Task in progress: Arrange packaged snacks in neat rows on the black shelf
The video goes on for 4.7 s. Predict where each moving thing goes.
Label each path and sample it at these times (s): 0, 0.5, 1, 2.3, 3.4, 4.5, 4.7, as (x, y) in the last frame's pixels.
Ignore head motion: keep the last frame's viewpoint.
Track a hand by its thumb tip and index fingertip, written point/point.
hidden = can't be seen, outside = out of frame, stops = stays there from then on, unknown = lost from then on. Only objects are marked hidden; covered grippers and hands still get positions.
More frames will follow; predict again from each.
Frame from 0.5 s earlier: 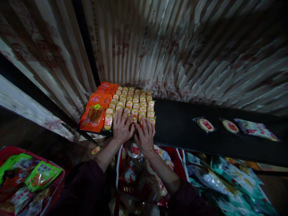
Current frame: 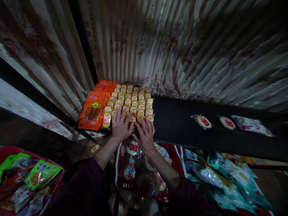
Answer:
small yellow wrapped cake: hidden hidden hidden (165, 167) (169, 158) (165, 160) (164, 160)
left hand: (133, 123)/(132, 113) (132, 123)/(131, 113) (142, 134)/(146, 126) (159, 166)/(166, 164) (163, 155)/(168, 148) (160, 151)/(162, 151) (159, 151)/(160, 151)
right hand: (134, 133)/(135, 123) (137, 136)/(137, 126) (164, 156)/(160, 147) (172, 162)/(165, 160) (174, 162)/(166, 157) (169, 165)/(162, 160) (170, 165)/(161, 158)

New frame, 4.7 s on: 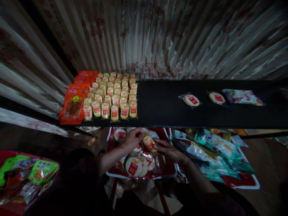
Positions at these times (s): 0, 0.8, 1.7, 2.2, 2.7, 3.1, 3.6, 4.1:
left hand: (144, 135)/(145, 135) (143, 133)/(144, 133) (150, 139)/(148, 138) (148, 139)/(148, 138) (148, 140)/(149, 139) (148, 140)/(148, 137) (149, 140)/(147, 138) (151, 142)/(148, 140)
right hand: (154, 146)/(147, 142) (155, 146)/(148, 140) (156, 147)/(149, 134) (156, 145)/(150, 134) (156, 147)/(150, 135) (155, 149)/(150, 137) stops

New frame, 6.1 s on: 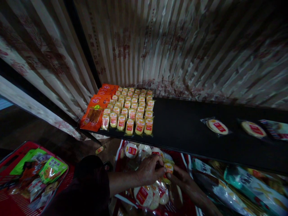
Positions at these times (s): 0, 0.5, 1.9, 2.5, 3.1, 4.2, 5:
small yellow wrapped cake: (168, 170) (169, 170) (170, 167) (173, 166) (176, 161) (180, 157) (169, 140)
left hand: (164, 171)/(162, 167) (166, 171)/(162, 167) (165, 171)/(164, 166) (167, 172)/(166, 163) (169, 171)/(170, 162) (173, 166)/(177, 157) (162, 153)/(168, 144)
right hand: (168, 174)/(159, 168) (170, 173)/(160, 166) (171, 174)/(160, 161) (174, 175)/(164, 156) (179, 175)/(169, 157) (182, 166)/(176, 154) (171, 148)/(170, 141)

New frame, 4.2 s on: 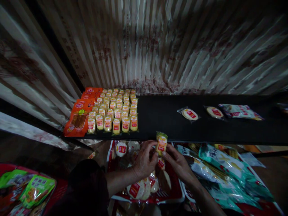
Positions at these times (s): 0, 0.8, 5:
small yellow wrapped cake: (161, 145) (151, 132) (139, 95)
left hand: (156, 154)/(159, 145) (147, 144)/(151, 135) (152, 96)/(151, 97)
right hand: (163, 152)/(159, 144) (153, 139)/(153, 133) (149, 99)/(146, 97)

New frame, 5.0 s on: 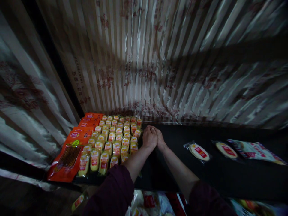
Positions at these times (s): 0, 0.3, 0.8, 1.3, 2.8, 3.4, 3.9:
left hand: (153, 129)/(152, 128) (147, 129)/(147, 127) (145, 127)/(144, 125) (155, 139)/(157, 138) outside outside outside
right hand: (150, 131)/(146, 128) (153, 137)/(149, 134) (153, 139)/(152, 138) (157, 149)/(152, 148) outside outside outside

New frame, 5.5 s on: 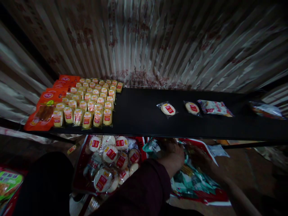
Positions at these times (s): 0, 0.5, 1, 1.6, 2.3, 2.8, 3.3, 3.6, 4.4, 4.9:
small yellow wrapped cake: hidden (186, 145) (186, 147) (121, 143) hidden hidden hidden hidden hidden hidden
small yellow wrapped cake: hidden hidden (200, 156) (131, 147) hidden hidden hidden hidden hidden hidden
small yellow wrapped cake: hidden hidden hidden (185, 170) (152, 158) hidden hidden hidden hidden hidden
small yellow wrapped cake: hidden hidden hidden hidden hidden hidden (210, 143) (145, 158) (138, 160) hidden
small yellow wrapped cake: hidden hidden hidden hidden hidden hidden hidden hidden (155, 168) (129, 147)

